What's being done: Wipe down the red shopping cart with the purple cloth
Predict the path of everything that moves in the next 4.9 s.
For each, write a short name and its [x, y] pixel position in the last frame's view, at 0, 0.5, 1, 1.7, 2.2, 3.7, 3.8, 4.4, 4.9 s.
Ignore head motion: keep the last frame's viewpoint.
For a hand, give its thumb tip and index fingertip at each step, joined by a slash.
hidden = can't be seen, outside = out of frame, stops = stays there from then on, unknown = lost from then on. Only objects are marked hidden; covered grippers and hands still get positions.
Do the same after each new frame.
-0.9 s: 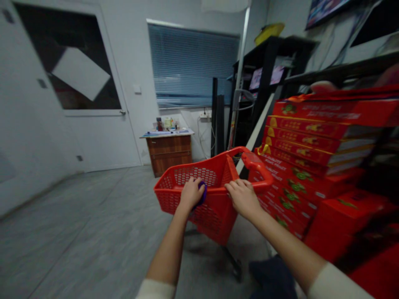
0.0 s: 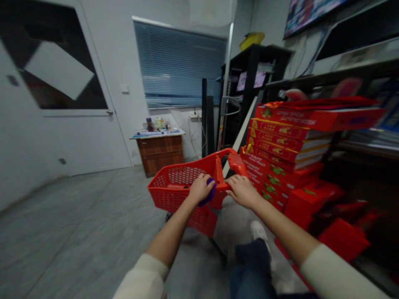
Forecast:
red shopping cart: [195, 188] [196, 187] [201, 183] [206, 180] [210, 181] stops
purple cloth: [209, 191] [210, 186] [207, 186] [206, 185] [202, 184] [205, 168] [209, 169] [209, 173] [194, 167]
left hand: [213, 181]/[211, 180] [212, 180]/[211, 179] [212, 180]/[212, 178] [211, 181]/[211, 179] [206, 181]/[206, 178] [210, 172]/[206, 168] [213, 174]/[211, 169] [213, 174]/[210, 169] [200, 170]/[196, 167]
right hand: [228, 188]/[226, 181] [229, 185]/[227, 175] [229, 181]/[230, 170] [226, 177]/[227, 167] [225, 176]/[228, 166] [221, 177]/[220, 176] stops

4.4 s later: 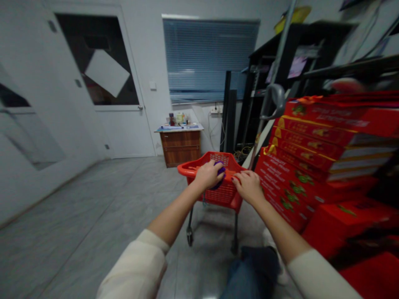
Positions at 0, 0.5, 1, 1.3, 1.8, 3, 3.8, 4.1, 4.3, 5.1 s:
purple cloth: [219, 172] [205, 164] [206, 162] [201, 171] [219, 178] [204, 177] [186, 178] [193, 182] [188, 179] [183, 154]
left hand: [222, 173]/[221, 168] [211, 168]/[207, 164] [210, 167]/[208, 163] [207, 169]/[207, 163] [222, 178]/[222, 173] [206, 175]/[207, 170] [197, 183]/[185, 175] [196, 191]/[198, 183] [191, 189]/[194, 180] [187, 169]/[197, 162]
right hand: [233, 178]/[233, 178] [230, 178]/[231, 178] [225, 182]/[223, 175] [229, 185]/[235, 170] [229, 189]/[230, 173] [207, 184]/[214, 174] [213, 183]/[211, 176] [212, 185]/[209, 176] [211, 187]/[208, 177] [210, 191]/[204, 179]

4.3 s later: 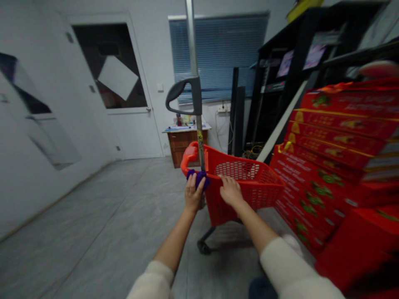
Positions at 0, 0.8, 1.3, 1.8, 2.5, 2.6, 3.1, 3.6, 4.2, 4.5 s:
purple cloth: [198, 178] [193, 151] [198, 130] [194, 125] [202, 107] [205, 98] [199, 75] [188, 73] [202, 92] [193, 81]
left hand: [201, 188]/[205, 179] [197, 167]/[208, 159] [197, 150]/[210, 142] [200, 144]/[207, 133] [211, 120]/[215, 112] [210, 110]/[214, 103] [210, 87]/[213, 83] [196, 81]/[198, 77] [220, 105]/[223, 102] [198, 93]/[200, 85]
right hand: [223, 187]/[219, 176] [222, 191]/[215, 178] [204, 171]/[193, 168] [200, 165]/[194, 160] [204, 162]/[198, 155] [204, 163]/[199, 155] [201, 152]/[200, 144] [203, 148]/[203, 142] [204, 146]/[202, 137] [205, 153]/[201, 144]

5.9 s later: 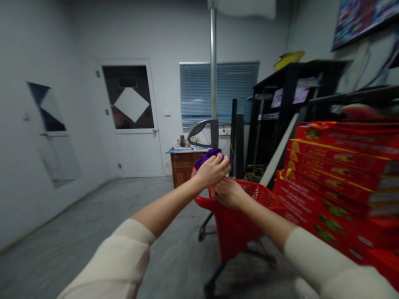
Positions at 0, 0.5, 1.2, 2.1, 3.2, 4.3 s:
red shopping cart: [238, 216] [238, 214] [238, 210] [236, 210] [229, 213] [225, 215]
purple cloth: [210, 156] [212, 155] [213, 172] [208, 194] [214, 210] [201, 201]
left hand: [224, 167]/[227, 162] [221, 171]/[226, 166] [218, 185]/[224, 182] [226, 203]/[226, 200] [223, 213]/[221, 208] [213, 208]/[212, 205]
right hand: [213, 196]/[207, 185] [217, 202]/[207, 188] [219, 213]/[210, 199] [239, 218]/[234, 202] [233, 223]/[231, 212] [234, 229]/[231, 214]

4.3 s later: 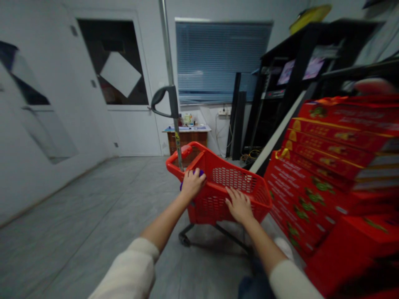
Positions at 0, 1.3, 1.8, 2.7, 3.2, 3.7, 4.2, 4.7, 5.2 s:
red shopping cart: [219, 188] [215, 185] [214, 186] [215, 183] [214, 182] [217, 179] stops
purple cloth: [196, 175] [198, 181] [207, 179] [217, 187] [221, 194] [224, 195] [213, 205] [194, 199] [191, 205]
left hand: [208, 182]/[207, 179] [213, 180]/[210, 180] [214, 182]/[211, 182] [223, 190]/[220, 188] [224, 195]/[223, 192] [227, 196]/[225, 193] [220, 201]/[218, 198] [220, 200]/[216, 198] [213, 195]/[210, 195]
right hand: [227, 199]/[225, 187] [238, 197]/[238, 198] [230, 201]/[231, 205] [228, 203]/[231, 207] [232, 209]/[231, 207] [227, 206]/[230, 205] [235, 204]/[234, 203] [232, 203]/[232, 204] [224, 203]/[223, 202]

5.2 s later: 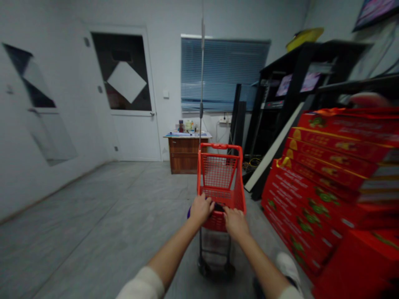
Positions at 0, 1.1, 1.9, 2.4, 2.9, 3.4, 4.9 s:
red shopping cart: [219, 186] [219, 188] [218, 194] [217, 195] [214, 197] [219, 192] [228, 190]
purple cloth: [190, 213] [205, 207] [196, 215] [203, 219] [194, 221] [199, 220] [192, 205]
left hand: [213, 202]/[210, 203] [208, 198]/[205, 198] [200, 202]/[198, 201] [205, 206]/[203, 205] [197, 208]/[196, 207] [204, 210]/[201, 210] [196, 199]/[193, 195]
right hand: [225, 212]/[224, 210] [219, 213]/[220, 215] [219, 211]/[220, 208] [216, 214]/[218, 211] [219, 207]/[221, 209] [217, 206]/[217, 207] [220, 193]/[223, 194]

